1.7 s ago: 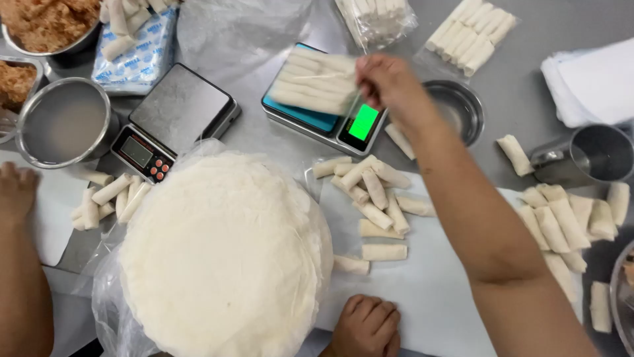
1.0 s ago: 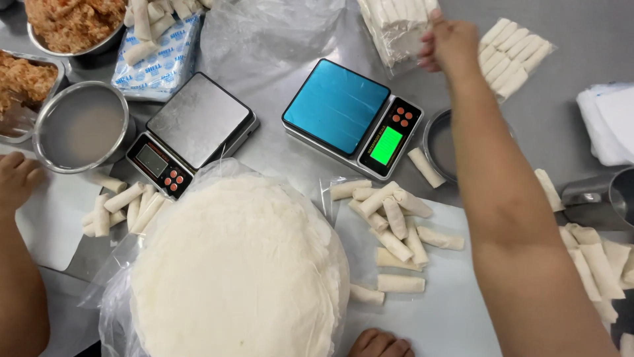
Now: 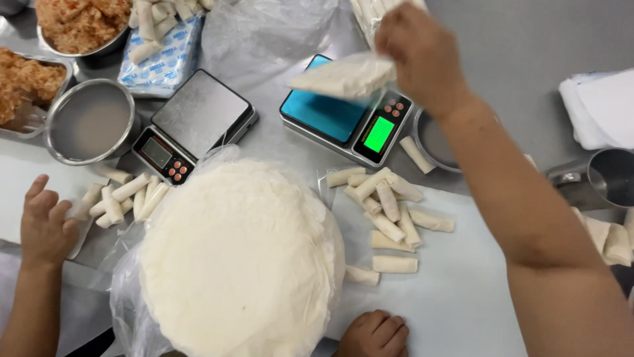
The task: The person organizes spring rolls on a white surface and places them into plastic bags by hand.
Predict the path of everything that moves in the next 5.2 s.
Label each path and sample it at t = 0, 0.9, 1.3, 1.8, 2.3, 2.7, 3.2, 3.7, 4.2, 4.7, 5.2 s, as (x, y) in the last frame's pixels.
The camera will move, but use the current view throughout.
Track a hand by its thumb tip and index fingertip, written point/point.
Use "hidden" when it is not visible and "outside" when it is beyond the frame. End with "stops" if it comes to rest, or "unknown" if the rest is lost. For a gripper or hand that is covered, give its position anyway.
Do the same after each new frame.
clear bag of spring rolls: (345, 77) (321, 96) (431, 183) (442, 335) outside outside outside outside outside outside outside
spring roll: hidden hidden hidden (476, 305) (491, 342) outside (524, 328) (546, 298) stops
spring roll: hidden hidden hidden (583, 246) (583, 246) (583, 246) (583, 246) (572, 264) outside outside outside
left hand: (64, 207)/(53, 184) (372, 324)/(379, 314) (404, 349)/(418, 338) (376, 288)/(444, 279) (390, 316)/(459, 323) (399, 316)/(464, 344) (370, 306)/(429, 331) (369, 311)/(433, 332) (392, 328)/(461, 346) (397, 346)/outside (391, 340)/outside
right hand: (390, 43)/(384, 48) (376, 115)/(359, 92) (440, 107)/(425, 127) (512, 345)/(511, 337) outside outside (520, 333)/(561, 319) (556, 266)/(581, 262) outside outside outside

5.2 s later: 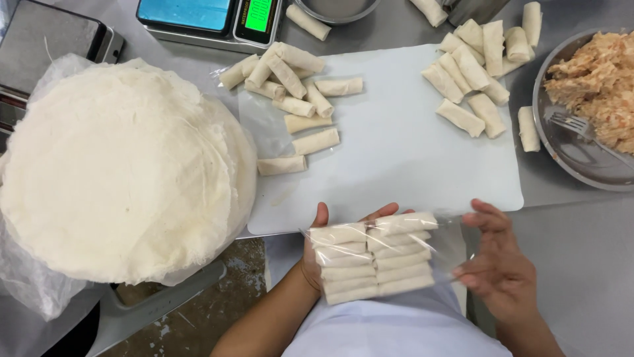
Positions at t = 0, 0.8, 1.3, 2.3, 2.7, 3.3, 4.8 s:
clear bag of spring rolls: (374, 258) (471, 212) outside outside outside (342, 125) (383, 175)
left hand: (320, 204)/(397, 207) (312, 200)/(365, 183) (325, 206)/(330, 191) (327, 205)/(329, 195) (318, 195)/(336, 184) (275, 141)/(342, 101) (326, 151)/(377, 136)
right hand: (468, 275)/(453, 267) (529, 170)/(520, 186) outside outside outside (420, 186)/(417, 186) (372, 258)/(385, 178)

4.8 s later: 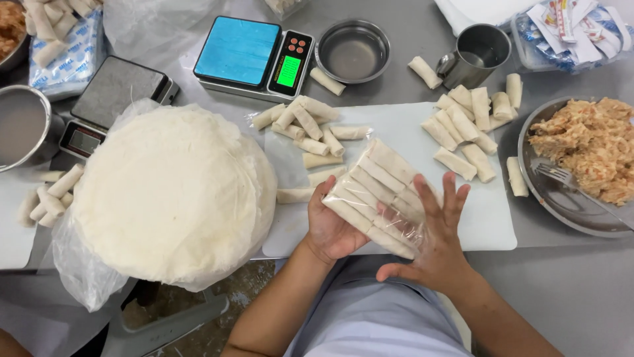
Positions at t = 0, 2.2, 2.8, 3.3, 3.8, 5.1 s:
clear bag of spring rolls: (379, 198) outside outside outside hidden hidden
handful of spring rolls: hidden hidden hidden hidden (376, 117) (326, 204)
right hand: (370, 277)/(383, 204) outside (286, 1)/outside (288, 38)/(298, 34) (379, 117)/(369, 91) (349, 182)/(353, 185)

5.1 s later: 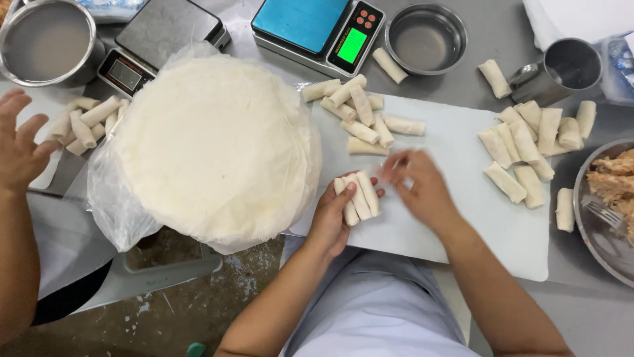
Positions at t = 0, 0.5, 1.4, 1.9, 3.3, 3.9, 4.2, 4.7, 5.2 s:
handful of spring rolls: (357, 196) (373, 184) (396, 207) (395, 198) (455, 200) (425, 201) (429, 204) (404, 205) (382, 207)
spring roll: (524, 142) (524, 142) (531, 146) (455, 181) (481, 184) (459, 200) (463, 202) (486, 197) (479, 189)
spring roll: hidden (393, 179) (420, 206) (420, 196) (471, 196) (444, 202) (448, 201) (464, 196) (471, 196)
left hand: (354, 181)/(359, 171) (380, 183)/(370, 162) (405, 199)/(399, 178) (406, 192)/(397, 169) (372, 192)/(377, 194) (434, 211)/(416, 179) (431, 205)/(419, 179) (419, 196)/(419, 183) (395, 200)/(391, 180)
right hand: (386, 180)/(390, 183) (396, 186)/(398, 166) (504, 172)/(515, 171) (459, 187)/(455, 172) (458, 218)/(487, 177) (431, 222)/(466, 192) (440, 217)/(470, 190) (471, 198)/(493, 187) (401, 228)/(399, 197)

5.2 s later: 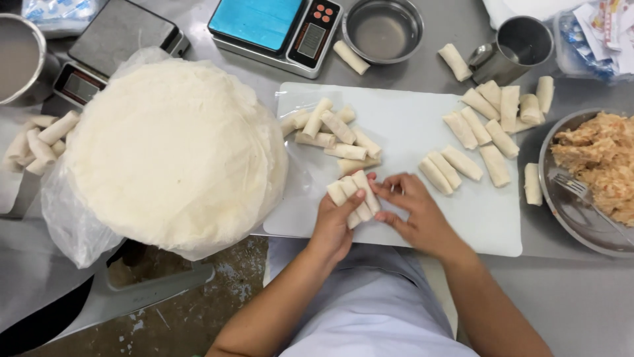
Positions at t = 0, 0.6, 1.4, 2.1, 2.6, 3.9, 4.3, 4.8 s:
handful of spring rolls: (354, 197) (325, 182) (332, 186) (325, 178) (347, 186) (422, 118) (436, 175) (412, 238)
clear plastic bag: (305, 174) hidden hidden hidden hidden (335, 161) (373, 160) (408, 207)
left hand: (366, 189)/(361, 169) (338, 171)/(327, 151) (343, 175)/(333, 154) (330, 165)/(321, 151) (357, 183)/(344, 158) (333, 136)/(330, 141) (384, 178)/(385, 180) (388, 215)/(403, 210)
right hand: (374, 216)/(369, 185) (370, 145)/(375, 129) (365, 174)/(354, 169) (357, 127)/(363, 102) (381, 194)/(384, 166) (422, 138)/(451, 99) (431, 195)/(470, 156) (426, 258)/(419, 205)

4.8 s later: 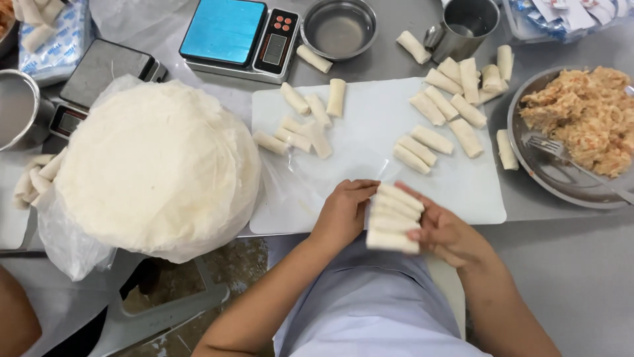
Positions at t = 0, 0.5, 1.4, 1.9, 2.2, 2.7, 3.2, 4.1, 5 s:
handful of spring rolls: (395, 218) (398, 237) (387, 187) (385, 171) (384, 168) (362, 166) (353, 174) (374, 175) (377, 172)
clear plastic bag: (374, 183) (375, 195) (363, 161) (367, 140) (360, 148) (339, 157) (337, 156) (387, 189) (393, 187)
left hand: (367, 199)/(382, 192) (368, 197)/(383, 185) (389, 220)/(403, 191) (398, 211)/(414, 186) (401, 213)/(417, 194) (373, 184)/(378, 181) (386, 202)/(405, 170) (376, 265)/(413, 248) (366, 167)/(363, 152)
right hand: (409, 235)/(399, 187) (411, 254)/(399, 204) (398, 213)/(413, 180) (392, 208)/(417, 170) (391, 196)/(404, 168) (380, 194)/(399, 160) (369, 197)/(376, 184) (371, 193)/(397, 143) (387, 217)/(390, 165)

